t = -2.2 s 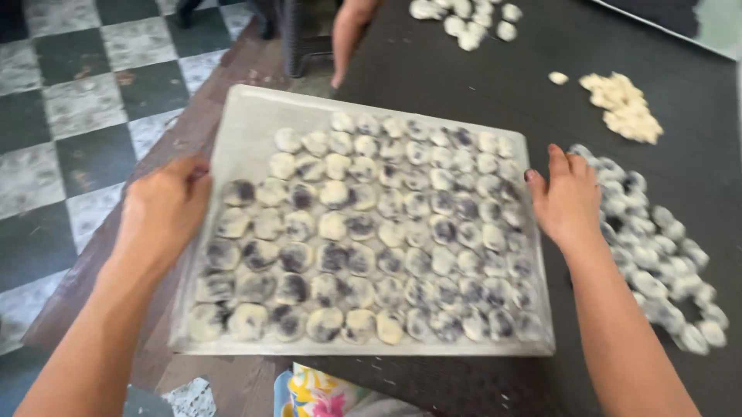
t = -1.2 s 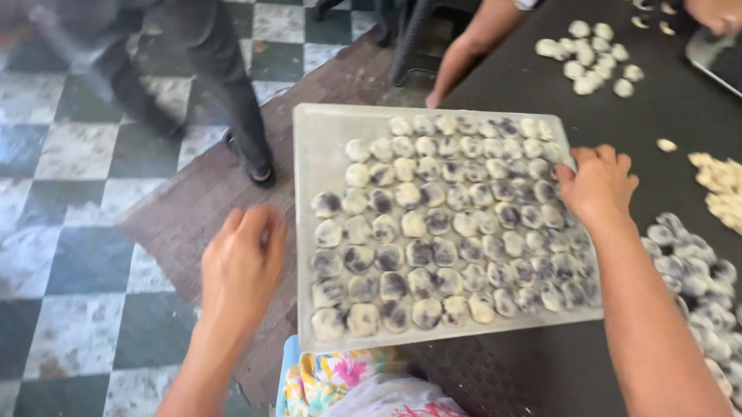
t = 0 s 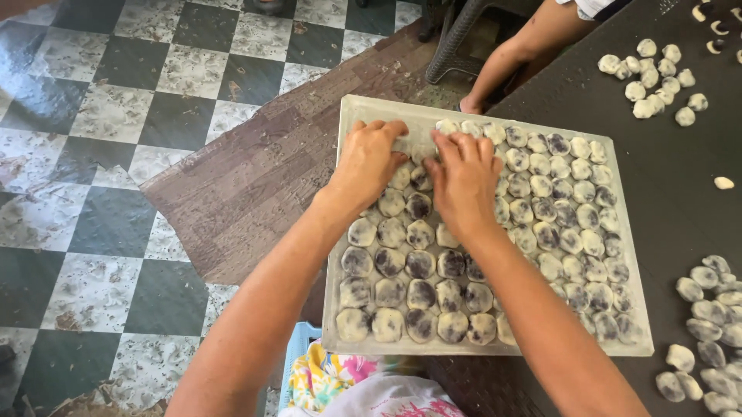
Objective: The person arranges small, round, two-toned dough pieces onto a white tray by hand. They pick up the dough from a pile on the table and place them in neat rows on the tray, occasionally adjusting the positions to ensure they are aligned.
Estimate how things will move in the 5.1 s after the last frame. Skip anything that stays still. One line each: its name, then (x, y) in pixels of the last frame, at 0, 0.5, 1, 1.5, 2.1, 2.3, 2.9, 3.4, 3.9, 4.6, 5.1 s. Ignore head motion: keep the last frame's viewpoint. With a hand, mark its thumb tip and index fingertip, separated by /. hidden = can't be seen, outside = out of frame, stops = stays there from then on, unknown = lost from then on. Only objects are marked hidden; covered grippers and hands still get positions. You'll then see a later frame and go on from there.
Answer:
round two-toned dough piece: (643, 109) (643, 109) (643, 109) (643, 109) (643, 109) (643, 109) (643, 112) (505, 98) (419, 120) (413, 117) hidden
round two-toned dough piece: (609, 64) (609, 64) (609, 64) (609, 64) (609, 64) (609, 64) (616, 64) (412, 97) (404, 125) (403, 122) (396, 127)
left hand: (403, 158)/(404, 135) (388, 171)/(384, 168) (333, 188)/(337, 170) (341, 221)/(344, 195) (464, 129)/(481, 99) (556, 70)/(565, 66) (612, 60)/(618, 46) (415, 101)/(415, 94) (403, 134)/(403, 115) (401, 135)/(406, 108) (393, 128)/(400, 88)
right hand: (426, 162)/(432, 137) (400, 204)/(427, 152) (364, 207)/(394, 146) (367, 201)/(401, 139) (652, 131)/(644, 115) (658, 119)/(661, 97) (642, 112)/(650, 104) (510, 102)/(510, 81) (422, 125)/(420, 110) (411, 134)/(415, 114) (380, 154)/(413, 107)

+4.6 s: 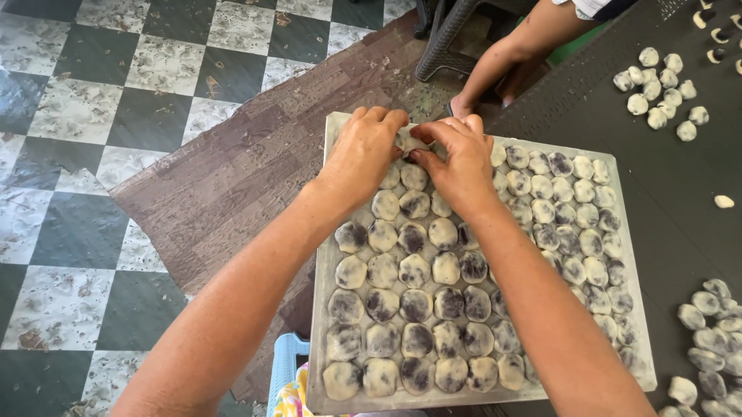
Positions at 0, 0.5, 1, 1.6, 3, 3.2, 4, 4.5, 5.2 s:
round two-toned dough piece: (412, 139) hidden hidden hidden (421, 151) stops
round two-toned dough piece: (683, 390) (683, 390) (683, 390) hidden (317, 185) (321, 181) (356, 173) (356, 181) (354, 181)
round two-toned dough piece: outside outside outside outside (356, 208) stops
left hand: (397, 155)/(403, 126) (389, 151)/(397, 108) (484, 214)/(510, 168) (688, 382)/(681, 373) (313, 181)/(311, 169) (319, 174)/(316, 163) (354, 190)/(368, 159) (346, 189)/(356, 159) (367, 236)/(370, 200)
right hand: (409, 156)/(413, 135) (375, 182)/(412, 127) (375, 192)/(401, 137) outside/(712, 409) (355, 201)/(345, 203) (322, 288)/(350, 204) (393, 227)/(404, 179) (333, 241)/(374, 164) outside/(698, 415)

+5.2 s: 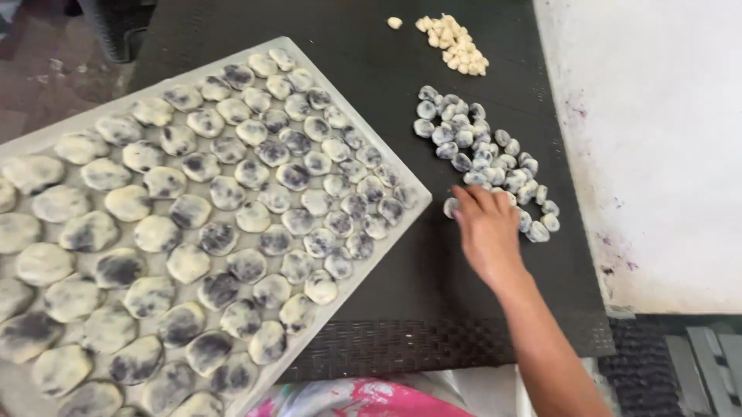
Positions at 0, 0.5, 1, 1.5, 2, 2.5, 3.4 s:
white rectangular tray: (197, 226) (183, 245) (177, 250) (177, 250) (179, 264) (227, 258) (227, 198)
round two-toned dough piece: (453, 207) (358, 164) outside outside outside stops
left hand: (68, 301)/(26, 266) (28, 393)/outside outside outside outside outside outside
right hand: (458, 211)/(458, 189) (357, 173)/(354, 150) outside outside (243, 302)/(219, 243) (531, 313)/(532, 291) (503, 335)/(502, 289)

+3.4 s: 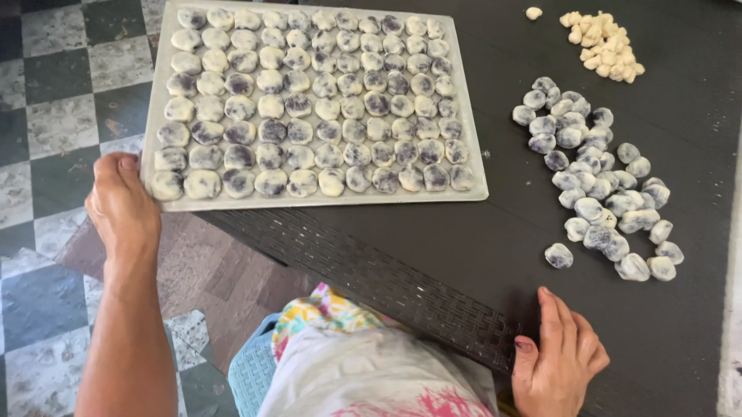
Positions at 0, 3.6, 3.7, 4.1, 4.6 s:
left hand: (118, 162)/(132, 164) (346, 359)/(347, 356) (333, 338)/(339, 326) (122, 240)/(140, 228) (149, 179)/(151, 158)
right hand: (521, 335)/(545, 293) (521, 327)/(526, 287) (524, 326)/(529, 286) (526, 310)/(530, 277) (484, 184)/(494, 176)

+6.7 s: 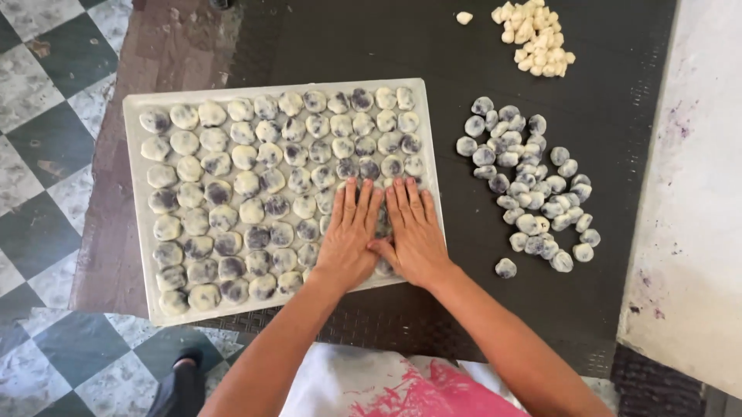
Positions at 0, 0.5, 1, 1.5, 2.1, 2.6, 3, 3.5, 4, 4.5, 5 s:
white rectangular tray: (284, 197) (284, 197) (284, 197) (284, 197) (284, 197) (283, 206) (281, 210) (283, 209) (287, 211) (287, 209) (297, 210)
left hand: (389, 247)/(378, 198) (381, 207)/(375, 159) (377, 175)/(372, 126) (363, 150)/(362, 99) (156, 312)/(122, 297) (139, 298)/(143, 275) (138, 295)/(149, 278) (140, 298)/(150, 281) (139, 298)/(148, 276) (136, 301)/(143, 279) (135, 303)/(143, 285)
right hand: (366, 255)/(389, 197) (360, 211)/(382, 155) (357, 178)/(379, 123) (371, 153)/(393, 106) (330, 163)/(349, 111) (316, 188)/(334, 137) (314, 240)/(332, 185) (323, 273)/(346, 217) (366, 268)/(393, 215) (377, 218)/(408, 173) (393, 171)/(411, 135)

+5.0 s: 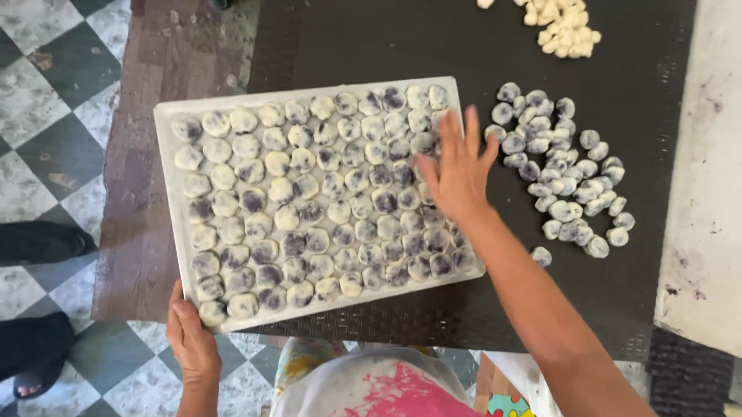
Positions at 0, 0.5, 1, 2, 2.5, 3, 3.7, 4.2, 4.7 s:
left hand: (175, 304)/(176, 285) (176, 303)/(180, 283) (178, 302)/(183, 282) (286, 343)/(294, 303) (355, 330)/(332, 280) (341, 291)/(321, 241) (329, 226)/(311, 181) (323, 187)/(308, 143) (276, 178)/(246, 129)
right hand: (423, 153)/(440, 114) (435, 98)/(437, 81) (409, 129)/(434, 84) (340, 359)/(337, 314) (321, 358)/(337, 282) (312, 310)/(331, 240) (303, 245)/(321, 179) (300, 200)/(315, 142) (310, 158)/(332, 102)

